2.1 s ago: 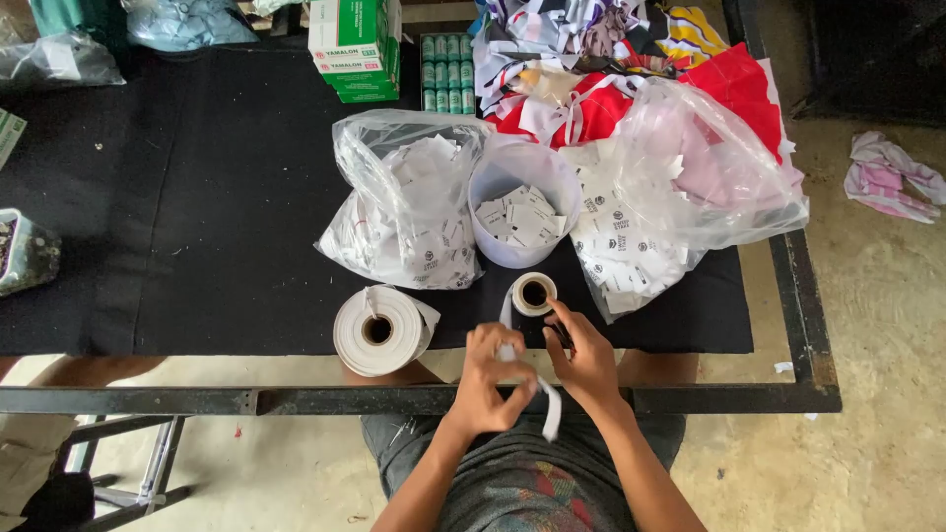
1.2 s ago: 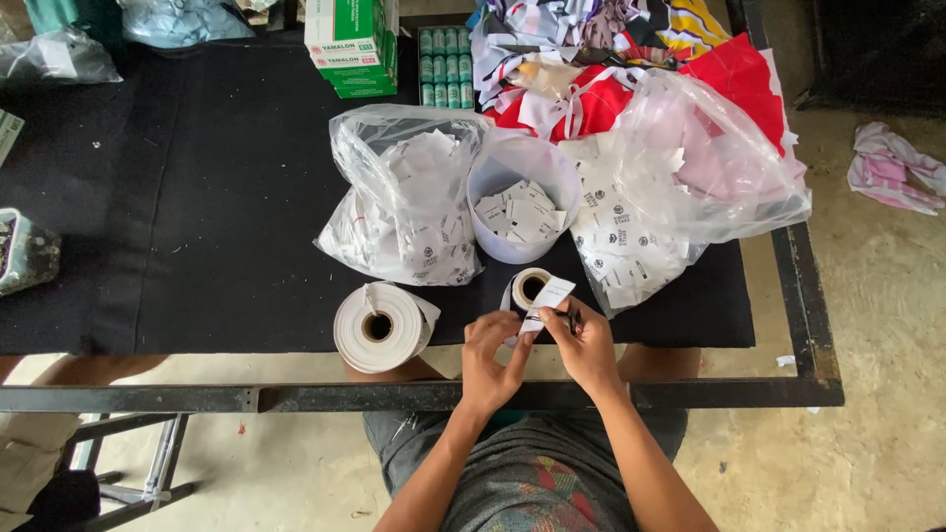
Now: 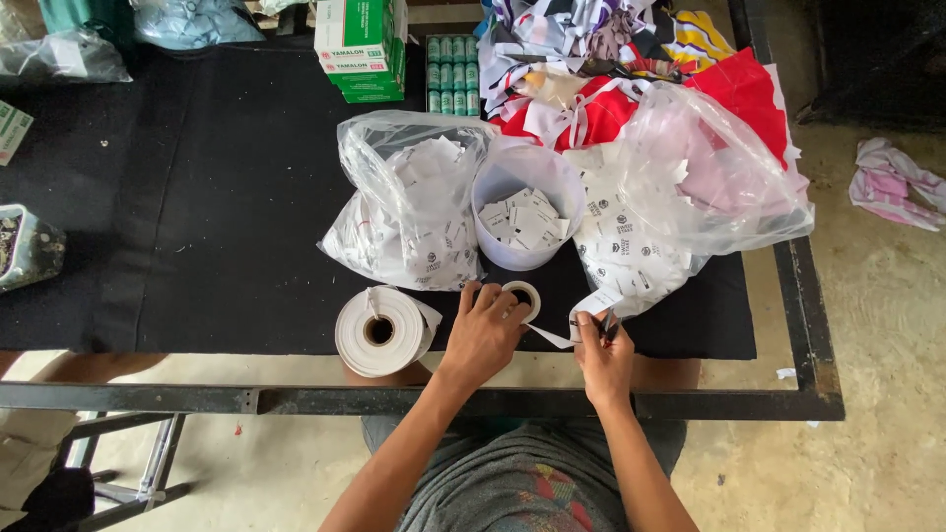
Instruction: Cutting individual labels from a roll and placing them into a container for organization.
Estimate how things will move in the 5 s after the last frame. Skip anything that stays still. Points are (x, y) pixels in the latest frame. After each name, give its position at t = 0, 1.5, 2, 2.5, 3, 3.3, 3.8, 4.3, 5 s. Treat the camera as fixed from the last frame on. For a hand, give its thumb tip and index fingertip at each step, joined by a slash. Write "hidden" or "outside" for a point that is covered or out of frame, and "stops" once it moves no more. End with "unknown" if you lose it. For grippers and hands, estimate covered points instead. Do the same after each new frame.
black and red thread snips: (603, 330) (563, 350) (555, 352) (549, 350) (546, 347) (544, 348) (544, 346) (552, 348) (554, 346)
white printed label strip: (590, 307) (525, 318) (518, 321) (513, 319) (514, 317) (515, 319) (516, 315) (500, 316) (524, 324)
left hand: (523, 326)/(523, 314) (535, 352)/(538, 347) (529, 352)/(534, 345) (521, 349)/(526, 344) (522, 349)/(528, 345) (523, 348)/(528, 343) (524, 344)/(530, 340) (512, 340)/(516, 334) (533, 339)/(533, 318)
right hand: (583, 317)/(579, 334) (551, 353)/(541, 334) (539, 356)/(534, 337) stops

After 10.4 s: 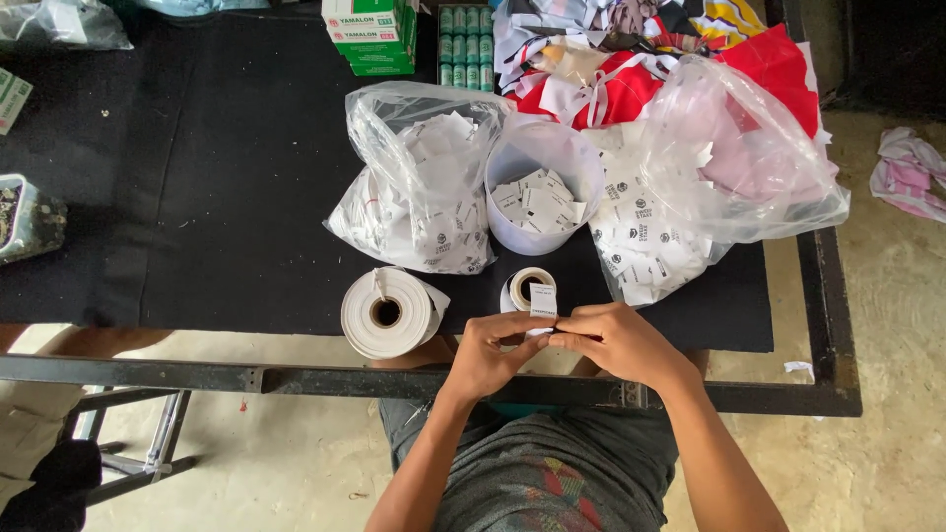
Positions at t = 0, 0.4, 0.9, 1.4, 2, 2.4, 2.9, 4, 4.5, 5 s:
left hand: (548, 338)/(559, 316) (544, 336)/(556, 314) (544, 334)/(557, 312) (533, 323)/(545, 312) (542, 332)/(554, 315) (546, 337)/(558, 318) (547, 339)/(561, 317) (552, 340)/(562, 319) (548, 335)/(555, 314) (537, 341)/(536, 320)
right hand: (559, 339)/(542, 324) (558, 337)/(545, 317) (558, 340)/(544, 318) (558, 344)/(550, 329) (560, 341)/(550, 334) stops

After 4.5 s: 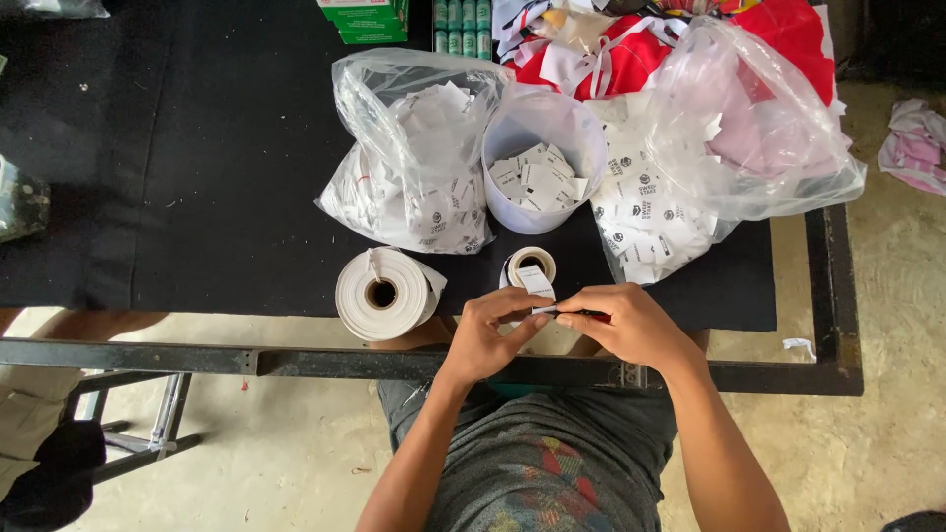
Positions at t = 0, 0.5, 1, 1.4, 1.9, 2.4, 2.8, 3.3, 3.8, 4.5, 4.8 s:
left hand: (547, 319)/(555, 297) (536, 325)/(535, 304) (546, 323)/(550, 301) (546, 324)/(552, 301) (549, 326)/(552, 303) (548, 324)/(556, 299) (545, 318)/(550, 301) (547, 320)/(552, 299) (550, 321)/(555, 298) (551, 322)/(556, 301) (555, 324)/(561, 304)

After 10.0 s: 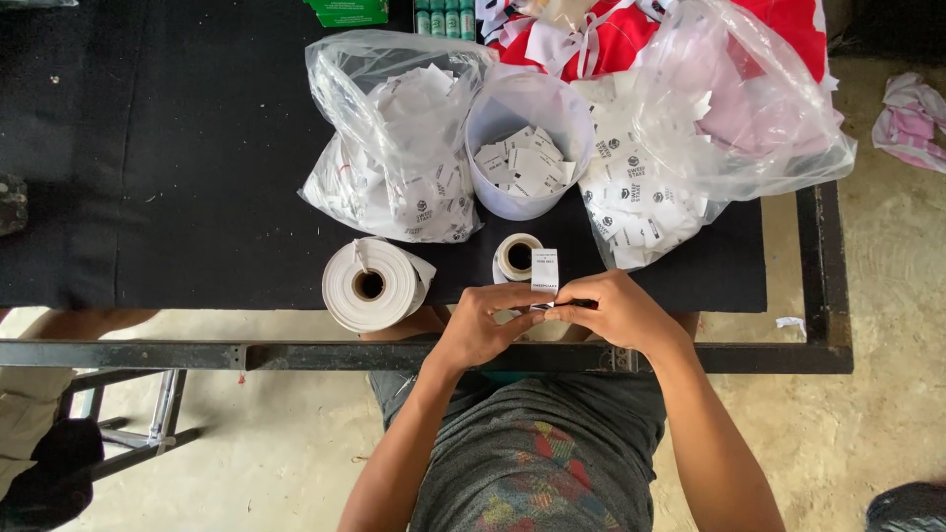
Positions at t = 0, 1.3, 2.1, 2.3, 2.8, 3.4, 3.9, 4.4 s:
white printed label strip: (544, 276) (528, 276) (518, 270) (519, 268) (525, 268) (527, 269) (529, 270) (522, 266)
left hand: (543, 314)/(556, 292) (525, 302)/(532, 275) (518, 301)/(527, 265) (518, 300)/(528, 263) (523, 304)/(534, 266) stops
right hand: (552, 311)/(547, 314) (532, 302)/(533, 290) (538, 300)/(536, 288) (543, 303)/(540, 281) (539, 307)/(537, 293) (542, 299)/(537, 292) (539, 298)/(536, 295) (538, 307)/(538, 293)

